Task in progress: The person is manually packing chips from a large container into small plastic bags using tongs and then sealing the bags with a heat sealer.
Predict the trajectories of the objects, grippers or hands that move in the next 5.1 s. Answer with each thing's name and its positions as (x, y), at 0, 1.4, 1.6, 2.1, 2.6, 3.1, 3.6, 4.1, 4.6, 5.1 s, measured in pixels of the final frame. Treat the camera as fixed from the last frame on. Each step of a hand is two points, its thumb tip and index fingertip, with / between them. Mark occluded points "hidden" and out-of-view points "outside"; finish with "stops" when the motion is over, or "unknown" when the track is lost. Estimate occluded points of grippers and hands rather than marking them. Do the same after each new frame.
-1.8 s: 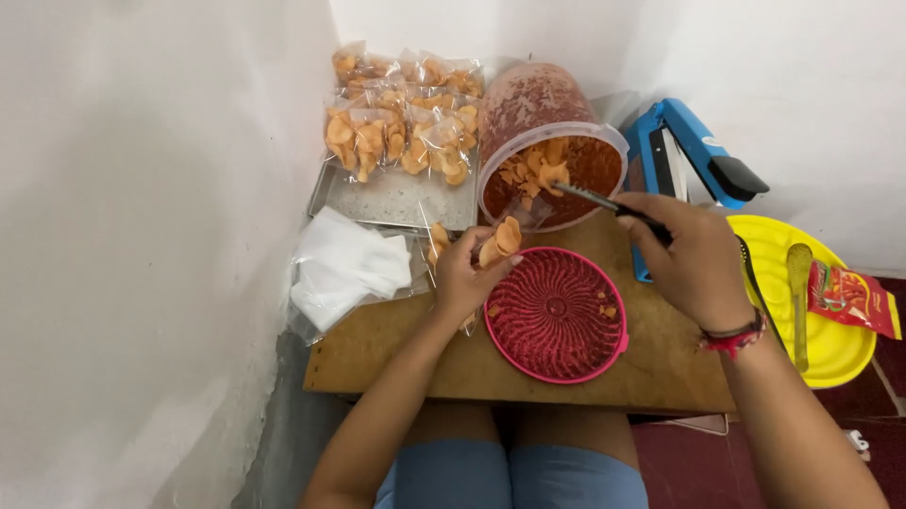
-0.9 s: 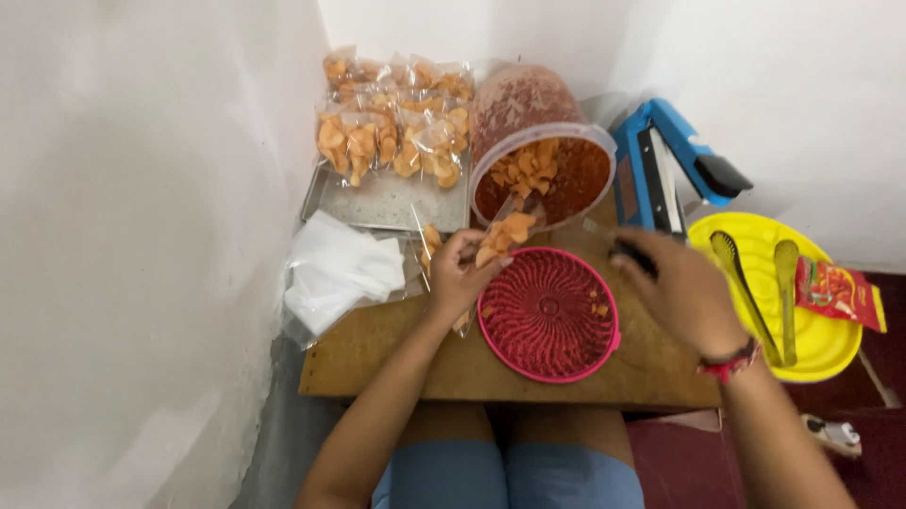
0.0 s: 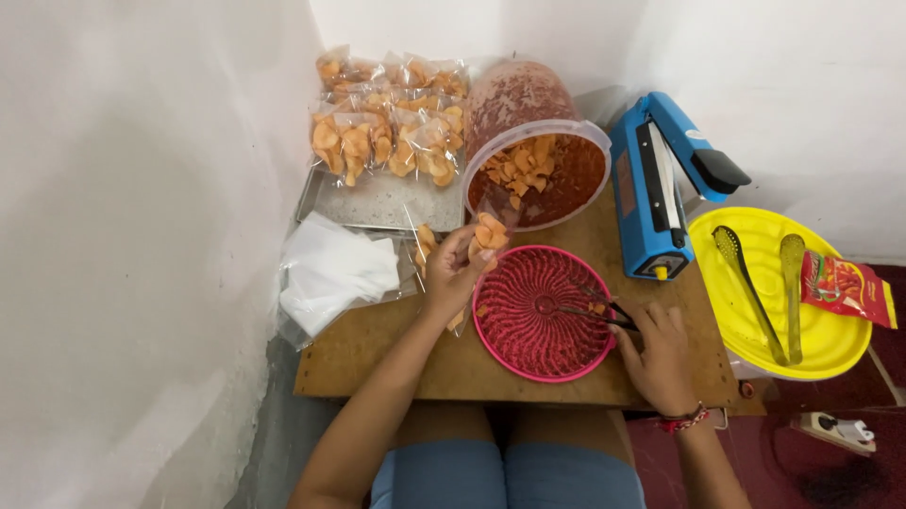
black-handled metal tongs: (597, 310) hidden hidden (618, 317) stops
small clear bag of chips: (488, 233) (601, 357) (614, 351) (603, 367) (585, 348) (583, 315) (600, 306) (618, 326) (630, 339) (606, 346)
left hand: (490, 249)/(484, 230) (623, 331)/(632, 313) (614, 326)/(634, 317) (590, 310)/(610, 307) (615, 352)/(605, 331) (593, 333)/(590, 308) (590, 313)/(571, 268) (595, 305)/(606, 284) (629, 315)/(641, 295) (611, 296)/(621, 301)
right hand: (612, 324)/(615, 304) (615, 324)/(617, 318) (614, 320)/(618, 317) (648, 311)/(648, 313) (631, 307)/(627, 306) (632, 294)/(632, 297) (652, 301)/(649, 302) (666, 300)/(666, 300) (664, 304)/(660, 300) (656, 314)/(648, 307)

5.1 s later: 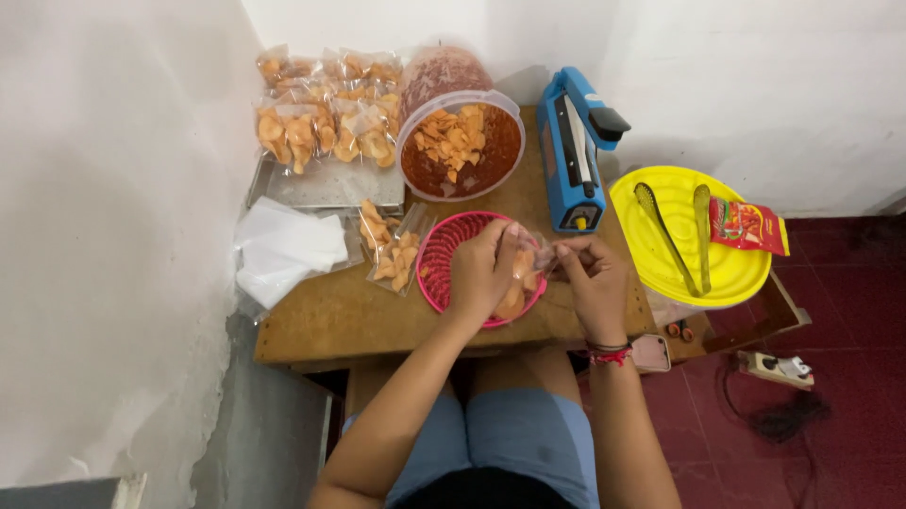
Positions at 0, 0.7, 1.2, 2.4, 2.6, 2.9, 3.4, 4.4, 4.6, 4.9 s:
small clear bag of chips: (521, 277) (508, 274) (517, 263) (523, 217) (539, 221) (553, 223) stops
blue heat sealer: (575, 150) (575, 150) (575, 150) (589, 168) (596, 189) (599, 198) stops
left hand: (513, 227)/(525, 233) (523, 244)/(526, 237) (541, 244)/(540, 232) (533, 209)/(526, 208) (550, 213)/(541, 210) (577, 216)/(564, 213) (588, 209)/(575, 209) stops
right hand: (563, 247)/(557, 243) (538, 226)/(540, 223) (551, 217)/(554, 216) (582, 240)/(650, 197) (592, 264)/(661, 222) (590, 270)/(658, 232) (668, 228)/(697, 193) (665, 247)/(642, 230) (665, 251)/(640, 234) (662, 257)/(640, 238)

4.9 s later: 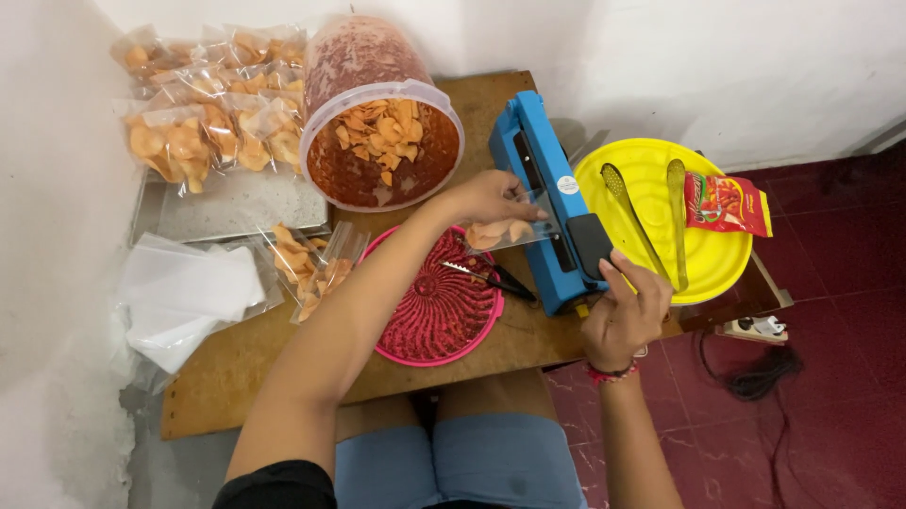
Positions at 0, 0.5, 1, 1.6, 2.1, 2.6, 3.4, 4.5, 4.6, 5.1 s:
small clear bag of chips: (507, 228) (504, 229) (505, 230) (505, 230) (506, 231) (508, 263) (430, 301) (188, 127) (195, 122) (200, 165)
left hand: (544, 220)/(524, 213) (543, 225)/(524, 220) (538, 221)/(522, 219) (536, 224)/(521, 222) (540, 221)/(520, 221) (529, 260)/(517, 245) (449, 336)/(434, 289) (211, 134)/(185, 141) (215, 136)/(202, 140) (185, 162)/(174, 167)
right hand: (627, 283)/(599, 262) (623, 291)/(595, 267) (622, 290)/(595, 270) (625, 289)/(595, 272) (602, 277)/(613, 250) (666, 270)/(670, 230) (471, 281)/(469, 287) (446, 298)/(445, 276) (441, 308)/(436, 287) (445, 314)/(442, 301)

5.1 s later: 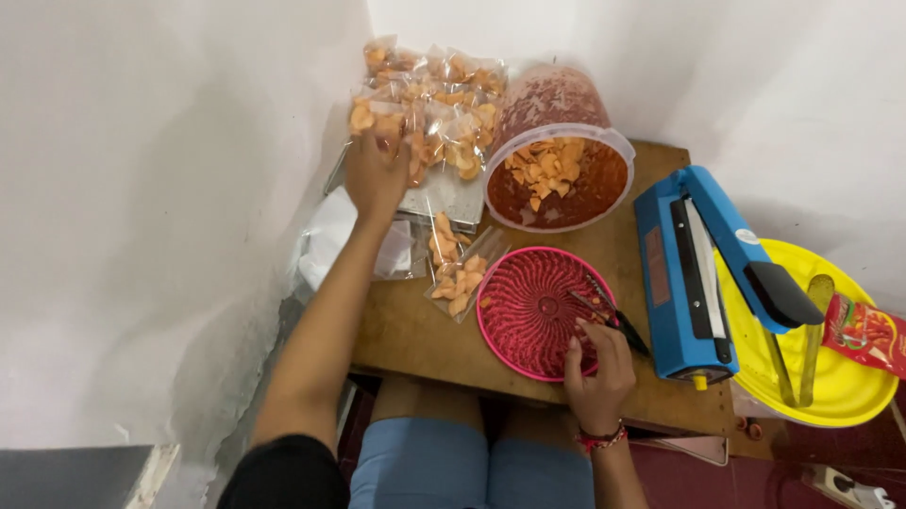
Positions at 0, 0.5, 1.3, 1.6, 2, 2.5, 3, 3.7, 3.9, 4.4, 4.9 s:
small clear bag of chips: (443, 240) (443, 240) (438, 234) (439, 235) (466, 234) (593, 337) (596, 358) (581, 343) (583, 330) (575, 325) (567, 325)
left hand: (403, 145)/(393, 146) (425, 206)/(423, 203) (412, 200)/(410, 204) (416, 201)/(416, 204) (451, 201)/(446, 204) (597, 319)/(597, 319) (593, 319)/(595, 322) (593, 381)/(588, 347) (596, 369)/(595, 310) (588, 348)/(581, 314) (580, 341)/(574, 317)
right hand: (578, 337)/(579, 324) (587, 349)/(580, 344) (697, 388)/(707, 388) (696, 386)/(704, 387) (695, 387)/(704, 386) (632, 348)/(643, 321) (662, 324)/(655, 326) (606, 343)/(605, 334) (609, 322)/(607, 313) (600, 321)/(598, 321) (597, 322)/(598, 321)

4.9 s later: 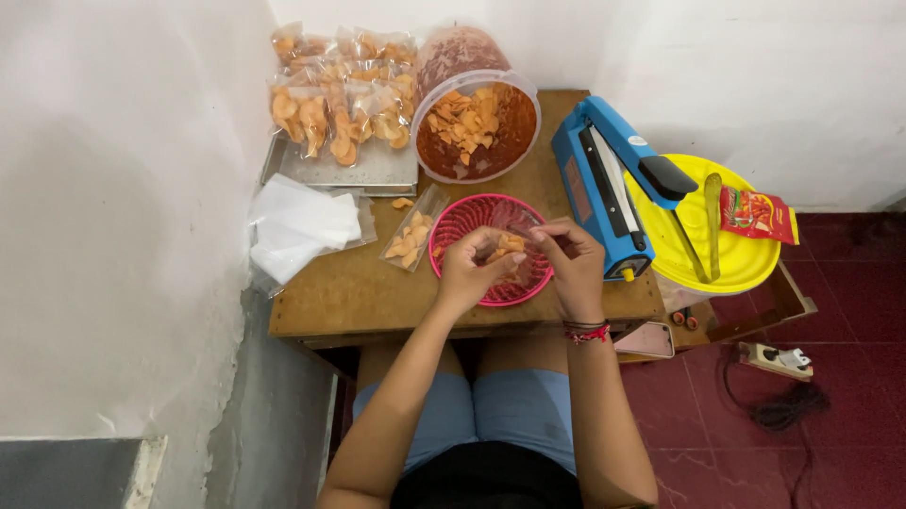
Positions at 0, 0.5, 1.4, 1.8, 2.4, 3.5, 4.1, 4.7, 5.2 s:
small clear bag of chips: (511, 245) (513, 253) (508, 266) (511, 280) (532, 294) (628, 265) (624, 257) (613, 264) (611, 266)
left hand: (524, 255)/(515, 238) (517, 236)/(514, 222) (493, 234)/(503, 231) (491, 236)/(504, 234) (533, 252)/(529, 245) (590, 251)/(585, 247) (581, 256)/(579, 251) (568, 241)/(560, 257) (564, 242)/(557, 251)
right hand: (532, 232)/(534, 230) (531, 234)/(532, 232) (533, 240)/(530, 237) (535, 243)/(533, 240) (544, 252)/(541, 242) (637, 272)/(658, 269) (603, 263)/(606, 260) (580, 271)/(599, 261) (586, 276)/(599, 263)

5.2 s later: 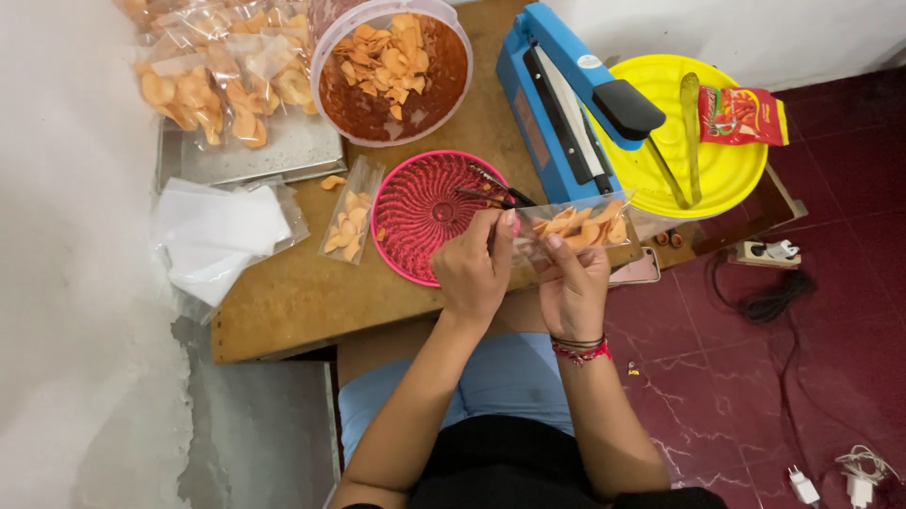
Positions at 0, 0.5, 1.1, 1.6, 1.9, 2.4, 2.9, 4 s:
small clear bag of chips: (573, 229) (575, 233) (578, 234) (581, 236) (578, 237) (585, 234) (633, 215) (643, 131)
left hand: (511, 217)/(506, 227) (513, 216)/(504, 224) (519, 216)/(505, 223) (559, 238)/(524, 205) (553, 232)/(543, 243) (533, 218)/(534, 239) (573, 183)/(574, 210) (570, 118)/(563, 153)
right hand: (549, 239)/(563, 219) (547, 231)/(560, 220) (563, 237)/(567, 229) (584, 235)/(586, 237) (584, 230)/(586, 232) (589, 226)/(601, 230) (662, 208)/(668, 196) (650, 125)/(656, 123)

